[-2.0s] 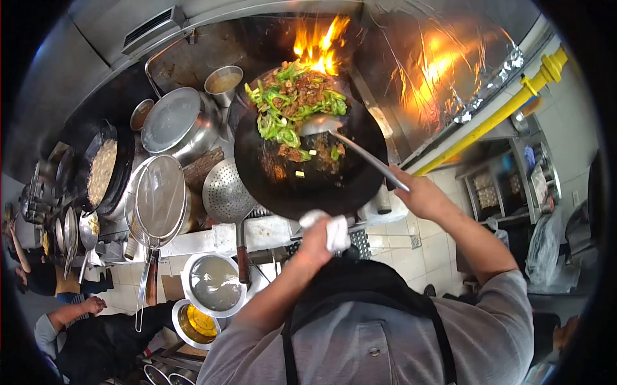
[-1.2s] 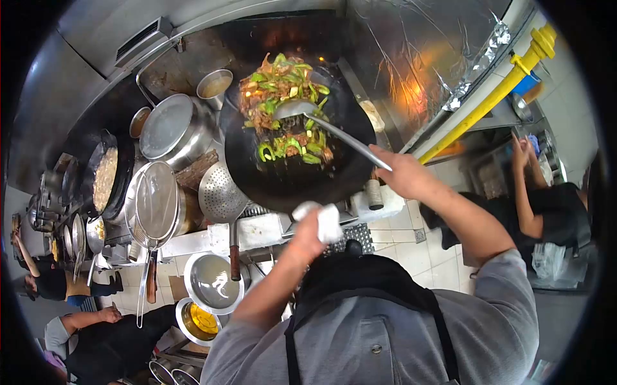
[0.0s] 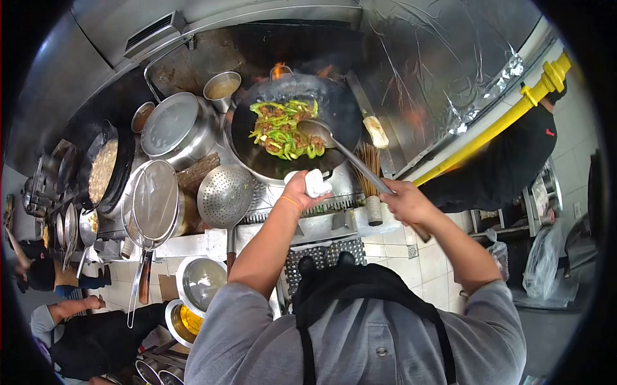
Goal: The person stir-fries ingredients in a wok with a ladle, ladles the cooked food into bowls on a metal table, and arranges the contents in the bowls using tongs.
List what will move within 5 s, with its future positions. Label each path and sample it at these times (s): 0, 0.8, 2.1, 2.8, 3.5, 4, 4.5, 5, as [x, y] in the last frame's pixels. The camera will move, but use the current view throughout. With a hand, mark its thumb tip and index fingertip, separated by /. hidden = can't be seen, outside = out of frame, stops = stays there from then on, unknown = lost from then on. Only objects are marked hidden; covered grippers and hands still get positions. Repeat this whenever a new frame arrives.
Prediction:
black wok: [297, 128] [300, 144] [295, 132] [295, 132] [295, 140] [308, 134] [320, 138] [301, 140]
long metal ladle with wooden grip: [352, 158] [355, 182] [357, 121] [372, 141] [348, 179] [374, 211] [382, 203] [363, 194]
white cloth: [313, 183] [317, 196] [359, 257] [304, 200] [315, 192] [287, 184] [304, 196] [316, 199]
left hand: [309, 167]/[318, 167] [311, 180]/[322, 182] [355, 255]/[354, 247] [288, 187]/[305, 182] [309, 178]/[319, 178] [296, 172]/[302, 172] [299, 175]/[310, 179] [317, 184]/[322, 185]
right hand: [385, 195]/[381, 184] [410, 215]/[400, 190] [391, 176]/[384, 157] [408, 204]/[400, 179] [401, 218]/[396, 193] [388, 250]/[387, 239] [402, 256]/[398, 237] [407, 236]/[404, 211]

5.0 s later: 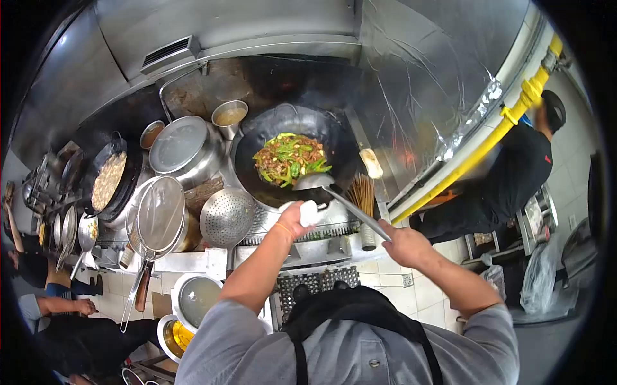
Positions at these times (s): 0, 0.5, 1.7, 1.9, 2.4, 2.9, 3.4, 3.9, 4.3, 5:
black wok: [295, 158] [295, 179] [429, 336] [450, 355] [464, 384] outside outside outside outside [466, 372]
long metal ladle with wooden grip: [347, 204] [343, 156] [455, 357] [465, 376] outside outside outside outside outside outside
white cloth: [307, 213] [296, 234] outside outside [432, 384] outside [451, 383] [448, 380] [446, 381] [439, 369]
left hand: [308, 199]/[312, 200] [293, 219]/[300, 221] [377, 382]/[378, 379] outside/[405, 384] [436, 383]/[436, 384] outside [454, 382]/[454, 383] [451, 380]/[452, 380] [450, 381]/[447, 383] [443, 370]/[441, 371]
right hand: [389, 243]/[386, 220] [381, 196]/[383, 189] [456, 382]/[448, 375] outside outside outside outside outside outside outside

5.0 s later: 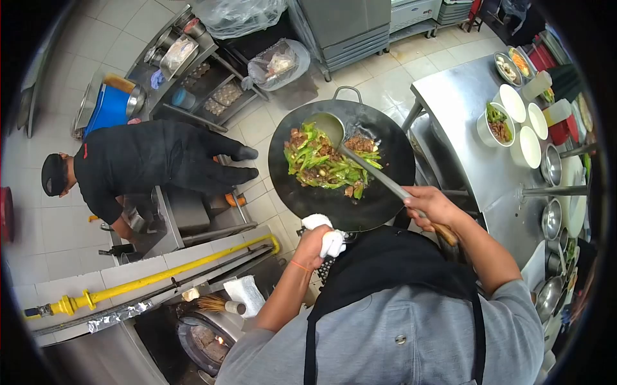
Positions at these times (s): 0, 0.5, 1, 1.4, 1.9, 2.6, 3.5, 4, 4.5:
black wok: [341, 165] [366, 152] [396, 149] [401, 142] [376, 157] [370, 159] [355, 165] [356, 165] [379, 152]
long metal ladle with wooden grip: [368, 168] [405, 168] [454, 176] [547, 163] [544, 144] [514, 141] [401, 147] [400, 180] [468, 172]
white cloth: [329, 239] [343, 237] [361, 236] [363, 234] [349, 240] [351, 238] [345, 241] [347, 242] [352, 237]
left hand: [332, 229]/[335, 228] [347, 226]/[351, 226] [365, 224]/[369, 223] [367, 220]/[369, 219] [353, 228]/[354, 228] [353, 226]/[357, 225] [348, 233]/[351, 231] [349, 233]/[355, 232] [352, 223]/[360, 222]
right hand: [407, 202]/[397, 191] [442, 218]/[431, 202] [488, 215]/[475, 213] [562, 220]/[553, 209] [540, 184]/[540, 174] [528, 200]/[525, 184] [425, 182]/[425, 162] [445, 215]/[432, 209] [509, 236]/[492, 224]

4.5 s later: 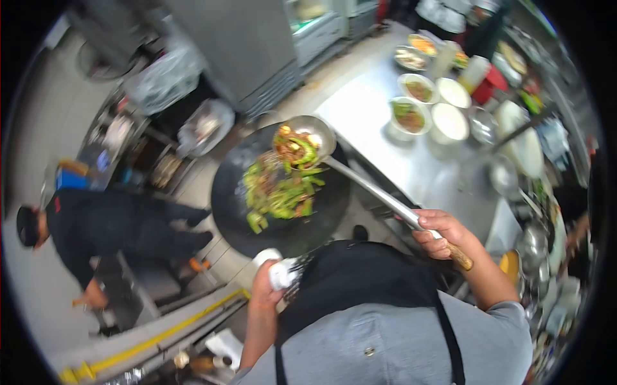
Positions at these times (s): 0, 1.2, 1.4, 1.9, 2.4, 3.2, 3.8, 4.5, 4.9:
black wok: [281, 191] [275, 201] [272, 202] [261, 203] [257, 210] [260, 199] [264, 213] [258, 195] [263, 206]
long metal ladle with wooden grip: [355, 179] [474, 112] [473, 111] [300, 163] [269, 217] [299, 162] [284, 222] [296, 174] [282, 218]
white cloth: [279, 270] [272, 273] [276, 272] [267, 275] [267, 273] [262, 270] [268, 268] [263, 267] [270, 259]
left hand: [275, 258]/[282, 256] [272, 260]/[276, 260] [273, 260]/[278, 259] [266, 266]/[269, 263] [264, 263]/[268, 262] [261, 260]/[265, 260] [268, 259]/[273, 260] [261, 258]/[266, 257] [266, 247]/[272, 248]
right hand: [423, 219]/[402, 216] [473, 151]/[477, 146] [482, 147]/[480, 148] [336, 193]/[330, 179] [312, 226]/[304, 225] [335, 189]/[328, 179] [321, 235]/[313, 231] [334, 203]/[328, 194] [316, 232]/[309, 228]

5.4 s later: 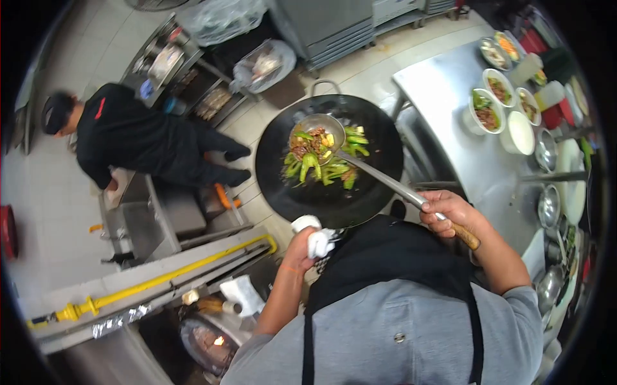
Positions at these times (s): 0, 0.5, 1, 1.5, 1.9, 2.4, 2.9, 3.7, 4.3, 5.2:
black wok: [329, 161] [347, 151] [337, 153] [337, 154] [334, 155] [338, 155] [327, 154] [329, 157] [331, 154] [331, 164]
long metal ladle with wooden grip: [366, 169] [554, 181] [545, 180] [534, 176] [541, 169] [400, 136] [388, 144] [381, 170] [383, 160] [364, 193]
white cloth: [316, 240] [312, 230] [302, 226] [303, 227] [309, 229] [328, 230] stops
left hand: [317, 229]/[324, 227] [316, 218]/[316, 221] [306, 212]/[305, 217] [306, 211]/[308, 215] [312, 217]/[315, 218] [329, 219]/[334, 218] [320, 215]/[325, 218] stops
right hand: [425, 207]/[414, 201] [539, 232]/[540, 216] [526, 222]/[532, 211] [516, 229]/[527, 216] [520, 219]/[532, 207] [429, 193]/[433, 168] [420, 197]/[422, 173] [415, 221]/[416, 196] [416, 204]/[412, 186] [402, 228]/[394, 216]

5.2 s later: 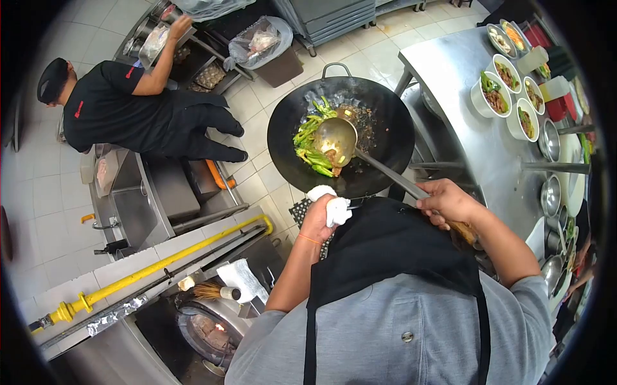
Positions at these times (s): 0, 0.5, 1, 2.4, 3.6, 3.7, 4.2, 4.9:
black wok: [341, 138] [344, 121] [340, 120] [361, 121] [360, 129] [357, 130] [349, 132] [345, 131]
long metal ladle with wooden grip: [380, 167] [390, 128] [366, 116] [431, 141] [558, 159] [559, 157] [549, 160] [454, 126]
white cloth: [335, 208] [333, 212] [330, 206] [340, 205] [324, 202] [323, 202] [314, 199] [312, 208]
left hand: [333, 194]/[339, 195] [332, 199]/[337, 201] [330, 193]/[335, 194] [338, 192]/[346, 192] [327, 184]/[329, 191] [324, 184]/[327, 192] [314, 180]/[323, 186] [313, 190]/[315, 198]
right hand: [421, 206]/[411, 193] [433, 187]/[424, 165] [404, 167]/[398, 141] [480, 200]/[466, 189] [540, 215]/[550, 203] [540, 216]/[548, 204] [528, 215]/[543, 203] [474, 196]/[469, 163]

